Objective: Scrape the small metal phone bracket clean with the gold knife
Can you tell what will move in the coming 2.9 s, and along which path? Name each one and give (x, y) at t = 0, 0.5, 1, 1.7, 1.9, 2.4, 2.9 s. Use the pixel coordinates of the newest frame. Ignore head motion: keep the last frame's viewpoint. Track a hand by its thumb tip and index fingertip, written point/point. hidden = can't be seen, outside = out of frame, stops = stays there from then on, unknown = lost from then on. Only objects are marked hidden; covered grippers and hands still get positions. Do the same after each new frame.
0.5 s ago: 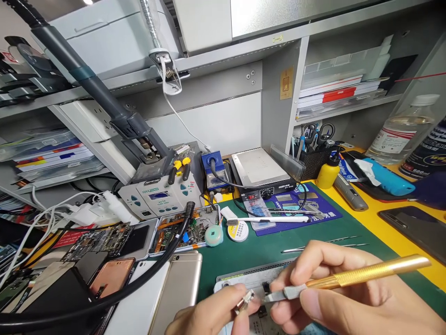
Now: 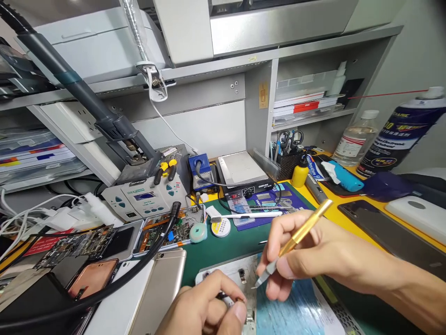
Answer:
gold craft knife: (294, 241) (306, 237) (311, 228) (308, 225) (308, 225) (300, 229) (290, 229)
small metal phone bracket: hidden (264, 332) (259, 329) (259, 329) (259, 329) (259, 326) (242, 284)
right hand: (276, 273)/(276, 262) (295, 280)/(289, 263) (294, 270)/(290, 258) (293, 259)/(288, 252) (292, 259)/(288, 252) (279, 267)/(276, 261) (265, 257)/(266, 256)

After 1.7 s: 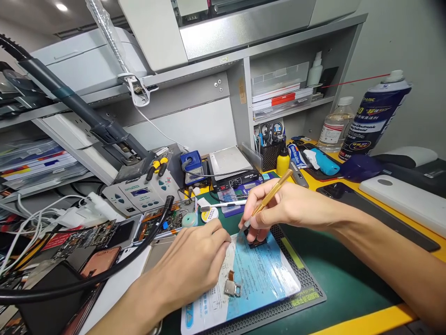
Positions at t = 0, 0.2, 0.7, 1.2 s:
gold craft knife: (266, 200) (266, 200) (258, 203) (251, 205)
small metal phone bracket: (232, 288) (232, 288) (233, 286) (221, 255)
left hand: (225, 240)/(228, 251) (224, 239)/(225, 251) (224, 293)/(233, 288) (216, 253)/(217, 262)
right hand: (254, 228)/(249, 222) (253, 228)/(248, 223) (238, 233)/(241, 231) (230, 227)/(234, 229)

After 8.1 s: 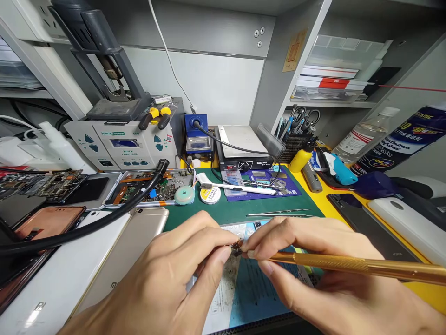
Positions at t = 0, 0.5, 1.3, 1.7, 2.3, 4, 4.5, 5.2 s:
gold craft knife: (341, 264) (341, 266) (298, 229) (290, 224) (288, 223) (311, 200) (284, 209) (286, 199)
small metal phone bracket: (237, 248) (237, 249) (232, 249) (230, 247) (229, 247) hidden hidden (232, 285)
right hand: (269, 271)/(257, 270) (272, 270)/(256, 272) (253, 252)/(246, 259) (251, 253)/(241, 258) (249, 248)/(237, 254) (271, 221)/(276, 229) (260, 229)/(257, 229) (260, 212)/(259, 216)

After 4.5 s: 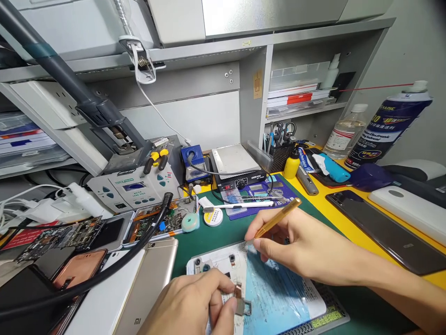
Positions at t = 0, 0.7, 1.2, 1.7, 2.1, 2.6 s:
gold craft knife: (273, 221) (272, 212) (278, 204) (281, 200) stops
small metal phone bracket: hidden (241, 304) (241, 304) (241, 304) (241, 304) (242, 289)
right hand: (255, 244)/(252, 244) (252, 228)/(253, 232) (256, 222)/(258, 227) (259, 216)/(259, 222) (263, 218)/(266, 225) (257, 224)/(260, 227)

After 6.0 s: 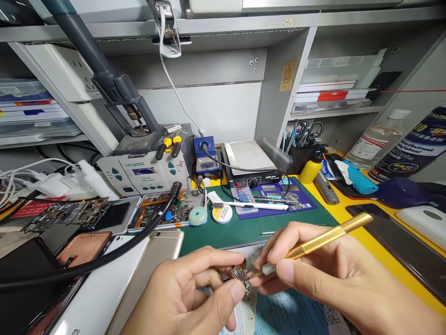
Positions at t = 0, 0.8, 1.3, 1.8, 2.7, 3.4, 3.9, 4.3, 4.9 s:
gold craft knife: (312, 245) (329, 262) (331, 260) (334, 264) (344, 276) (339, 261) (336, 259) (338, 261) (316, 247)
small metal phone bracket: hidden (246, 276) (244, 274) (245, 270) (240, 267) (241, 266) (242, 266) (240, 264) (243, 271)
right hand: (275, 262)/(272, 275) (272, 277)/(274, 290) (271, 272)/(277, 282) (271, 277)/(272, 290) (274, 280)/(270, 285) (272, 271)/(271, 274) (270, 273)/(270, 275) (271, 276)/(271, 275) (268, 266)/(268, 270)

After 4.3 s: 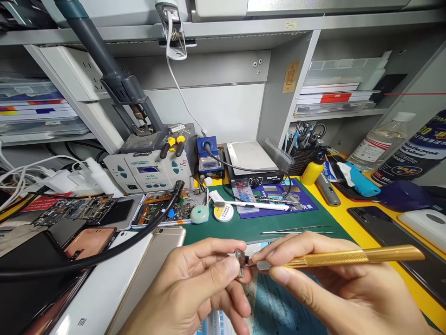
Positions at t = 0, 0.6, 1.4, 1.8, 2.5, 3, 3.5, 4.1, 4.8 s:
gold craft knife: (334, 259) (314, 245) (314, 245) (316, 247) (326, 254) (323, 252) (323, 249) (321, 252) (306, 247)
small metal phone bracket: (240, 261) (243, 267) (244, 266) (242, 264) (243, 266) (244, 266) (243, 266) (244, 269) (246, 276)
left hand: (243, 257)/(250, 250) (248, 252)/(254, 241) (246, 261)/(257, 255) (246, 260)/(253, 255) (249, 261)/(254, 255) (248, 262)/(254, 256) (247, 260)/(254, 256) (249, 265)/(253, 259) (249, 273)/(258, 263)
right hand: (270, 272)/(269, 271) (267, 262)/(267, 266) (271, 263)/(271, 269) (268, 265)/(266, 267) (273, 276)/(268, 277) (273, 274)/(268, 275) (272, 270)/(268, 272) (271, 273)/(271, 279) (267, 264)/(269, 278)

